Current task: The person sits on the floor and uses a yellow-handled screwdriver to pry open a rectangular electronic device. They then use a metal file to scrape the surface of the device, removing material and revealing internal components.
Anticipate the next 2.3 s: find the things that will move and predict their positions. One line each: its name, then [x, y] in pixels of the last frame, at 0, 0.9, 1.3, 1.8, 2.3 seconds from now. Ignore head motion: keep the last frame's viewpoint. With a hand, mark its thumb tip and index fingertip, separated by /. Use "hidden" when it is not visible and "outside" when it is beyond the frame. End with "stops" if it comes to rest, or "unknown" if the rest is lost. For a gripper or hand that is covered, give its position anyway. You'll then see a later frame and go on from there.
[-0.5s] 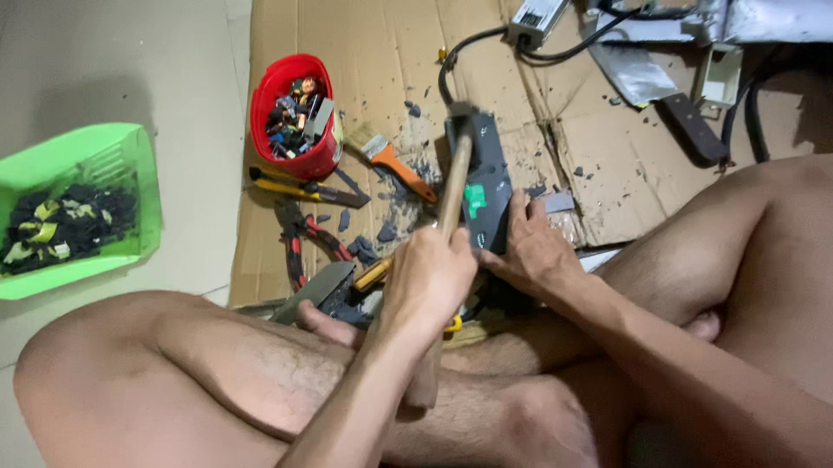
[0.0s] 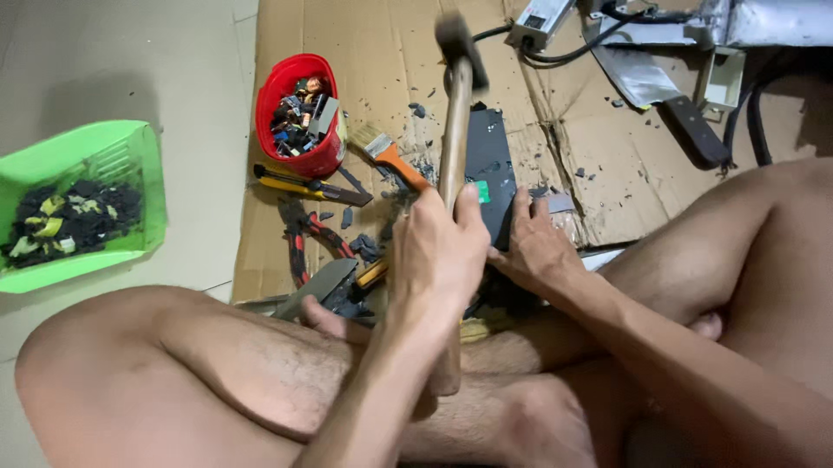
wooden-handled hammer: [452, 189] [468, 197] [473, 178] [460, 216] [466, 208]
left hand: [470, 196]/[458, 228] [490, 207]/[486, 247] [500, 166]/[488, 207] [485, 198]/[473, 231] [484, 198]/[469, 230]

